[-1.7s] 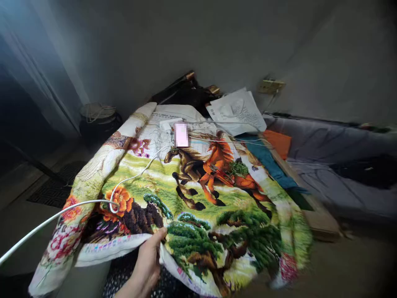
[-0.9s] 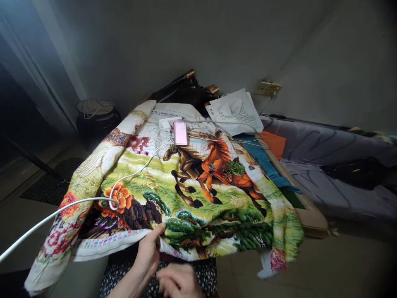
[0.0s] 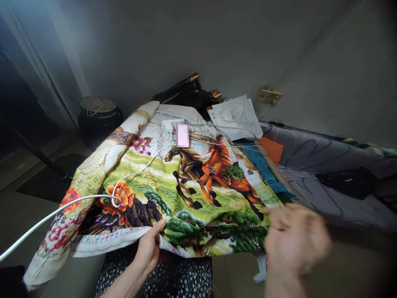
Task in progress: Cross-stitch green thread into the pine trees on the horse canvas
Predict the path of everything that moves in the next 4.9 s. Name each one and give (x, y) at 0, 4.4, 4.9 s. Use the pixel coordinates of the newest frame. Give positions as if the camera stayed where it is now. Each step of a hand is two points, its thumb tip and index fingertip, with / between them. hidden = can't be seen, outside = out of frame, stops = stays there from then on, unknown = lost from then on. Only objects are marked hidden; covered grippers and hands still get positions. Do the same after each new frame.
left hand: (166, 218)/(166, 217) (168, 222)/(168, 220) (163, 222)/(161, 224)

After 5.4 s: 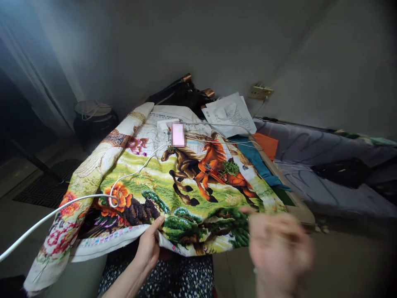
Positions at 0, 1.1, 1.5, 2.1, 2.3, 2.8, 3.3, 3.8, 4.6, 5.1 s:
needle with green thread: (267, 225) (169, 221) (168, 221) (164, 227) (164, 227) (165, 226) (167, 216) (269, 214) (169, 221) (169, 220)
right hand: (270, 223)/(256, 238) (172, 223)/(167, 230) (170, 223)/(167, 231) (166, 224)/(164, 231) (167, 226)/(164, 233) (166, 222)/(164, 228) (169, 214)/(166, 220) (274, 205)/(277, 215) (172, 223)/(164, 226) (173, 223)/(165, 229)

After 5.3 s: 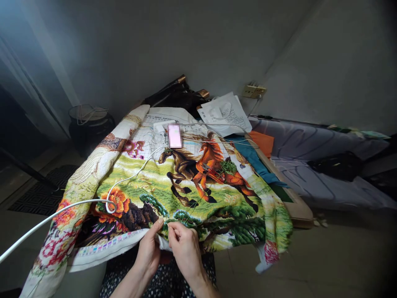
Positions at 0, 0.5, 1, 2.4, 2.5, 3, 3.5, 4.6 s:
needle with green thread: (167, 223) (163, 230) (164, 230) (230, 190) (260, 193) (169, 225) (168, 223) (163, 230)
right hand: (171, 227)/(165, 233) (165, 229)/(164, 236) (167, 228)/(164, 235) (240, 182)/(239, 191) (287, 182)/(286, 198) (173, 228)/(165, 229) (172, 226)/(163, 227) (165, 228)/(163, 234)

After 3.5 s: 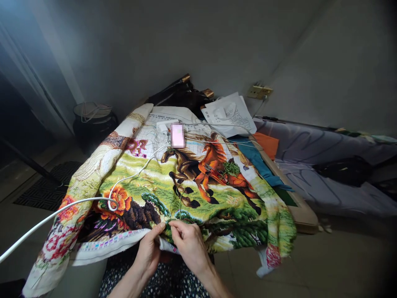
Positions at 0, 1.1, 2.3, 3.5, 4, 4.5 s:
needle with green thread: (169, 223) (165, 229) (182, 205) (169, 225) (167, 225) (165, 229)
right hand: (174, 225)/(165, 227) (167, 228)/(164, 233) (188, 210)/(179, 207) (171, 228)/(167, 230) (169, 226)/(164, 230) (167, 225)/(165, 232)

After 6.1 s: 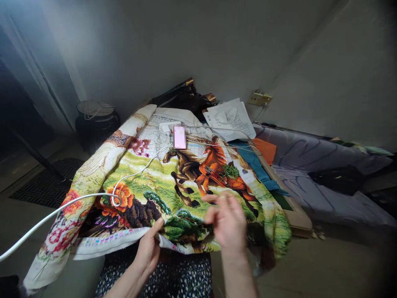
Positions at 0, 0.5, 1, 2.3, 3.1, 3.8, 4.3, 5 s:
needle with green thread: (210, 207) (175, 219) (170, 220) (169, 218) (169, 218) (164, 217) (166, 220) (170, 223)
right hand: (222, 195)/(220, 198) (179, 221)/(173, 222) (175, 222)/(165, 222) (173, 218)/(167, 222) (174, 219)/(168, 222) (167, 221)/(160, 222) unknown

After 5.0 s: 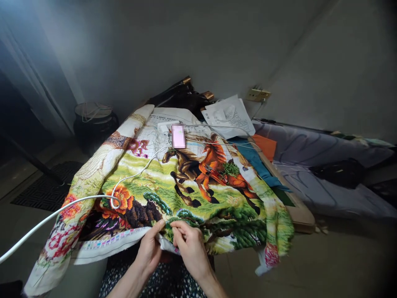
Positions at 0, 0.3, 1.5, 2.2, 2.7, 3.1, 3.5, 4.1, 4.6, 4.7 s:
needle with green thread: (171, 224) (169, 223) (165, 229) (167, 227) (167, 227) (167, 226) (168, 218) (339, 240) (169, 224) (169, 224)
right hand: (173, 226)/(168, 227) (173, 227)/(165, 227) (168, 229)/(166, 234) (170, 228)/(167, 233) (170, 228)/(166, 232) (170, 228)/(166, 232) (171, 223)/(167, 222) (291, 223)/(290, 237) (173, 226)/(166, 227) (173, 226)/(166, 226)

